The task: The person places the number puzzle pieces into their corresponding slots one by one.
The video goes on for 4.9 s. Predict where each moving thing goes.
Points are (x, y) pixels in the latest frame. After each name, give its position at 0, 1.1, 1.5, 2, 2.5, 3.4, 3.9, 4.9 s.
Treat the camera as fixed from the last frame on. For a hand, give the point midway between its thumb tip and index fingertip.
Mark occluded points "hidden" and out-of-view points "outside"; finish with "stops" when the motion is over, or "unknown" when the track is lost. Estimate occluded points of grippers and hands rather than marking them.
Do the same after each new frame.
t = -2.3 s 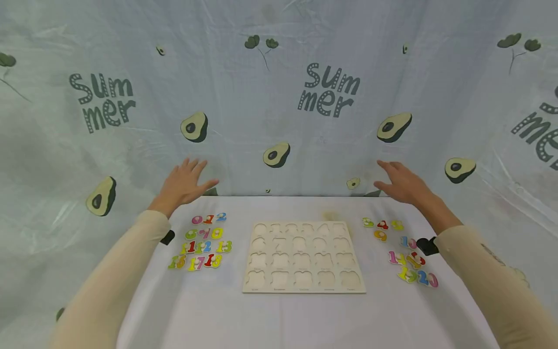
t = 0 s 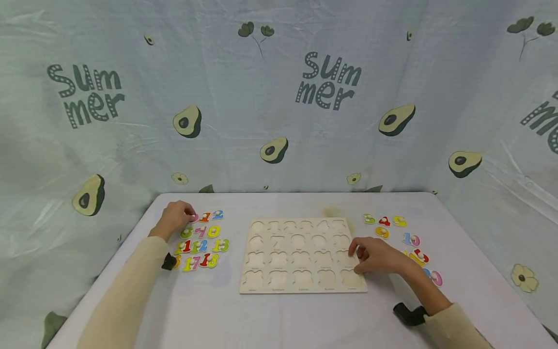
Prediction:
pink number 0 puzzle piece: (193, 217) (204, 208) (221, 208) (239, 206) (252, 209) (258, 225) stops
left hand: (192, 217) (201, 207) (218, 207) (237, 206) (249, 208) (256, 225) stops

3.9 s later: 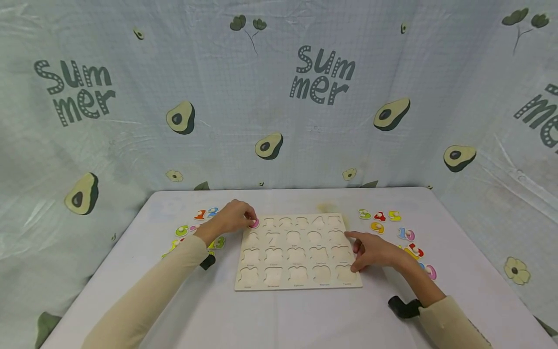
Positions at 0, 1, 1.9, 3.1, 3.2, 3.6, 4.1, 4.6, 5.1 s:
red number 1 puzzle piece: (201, 214) (201, 214) hidden (202, 213) (202, 213) (201, 213) (201, 208) (206, 206) (218, 203)
left hand: (252, 223) (252, 223) (221, 203) (198, 213) (199, 213) (198, 213) (197, 207) (204, 204) (215, 202)

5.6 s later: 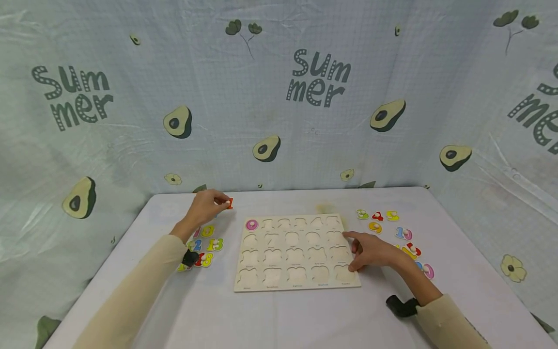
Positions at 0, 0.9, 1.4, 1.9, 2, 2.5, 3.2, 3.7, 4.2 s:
red number 1 puzzle piece: (228, 203) (255, 208) (263, 214) (268, 223) stops
left hand: (226, 203) (251, 208) (259, 214) (263, 222) stops

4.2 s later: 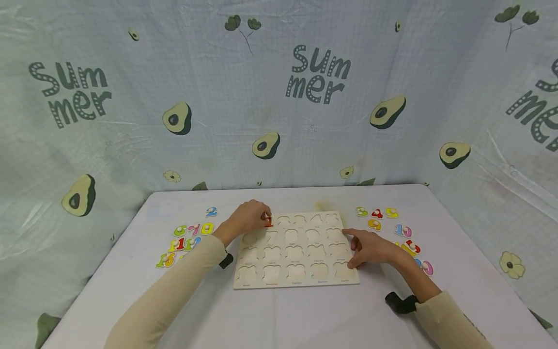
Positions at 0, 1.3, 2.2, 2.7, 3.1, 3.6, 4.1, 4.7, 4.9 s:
blue number 2 puzzle piece: (211, 211) hidden (212, 211) (212, 210) (212, 208) (216, 204) (233, 200) (252, 203) (258, 203)
left hand: (267, 221) (221, 203) (209, 210) (209, 210) (208, 208) (214, 203) (230, 199) (249, 202) (255, 203)

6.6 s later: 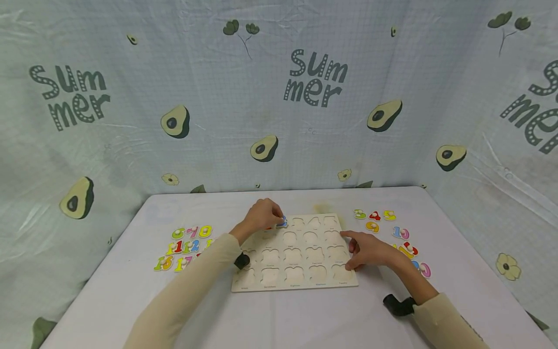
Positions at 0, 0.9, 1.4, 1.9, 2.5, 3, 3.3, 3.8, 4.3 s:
left hand: (280, 220) (281, 223) (281, 223) (266, 211) (239, 242) (240, 258) (241, 264) stops

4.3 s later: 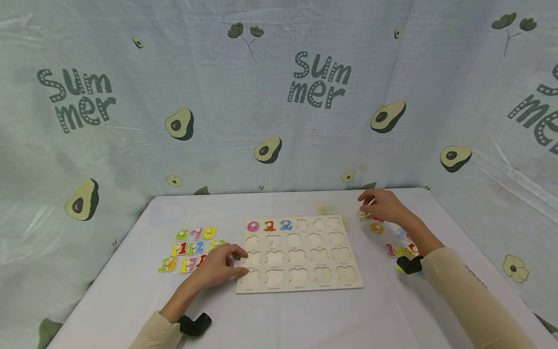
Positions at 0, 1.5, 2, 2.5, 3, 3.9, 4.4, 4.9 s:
green number 3 puzzle piece: (364, 215) (363, 216) (362, 211) (353, 208) (341, 208) (318, 212) (308, 216) (303, 219)
right hand: (355, 206) (358, 214) (358, 209) (349, 205) (338, 205) (314, 208) (305, 211) (299, 215)

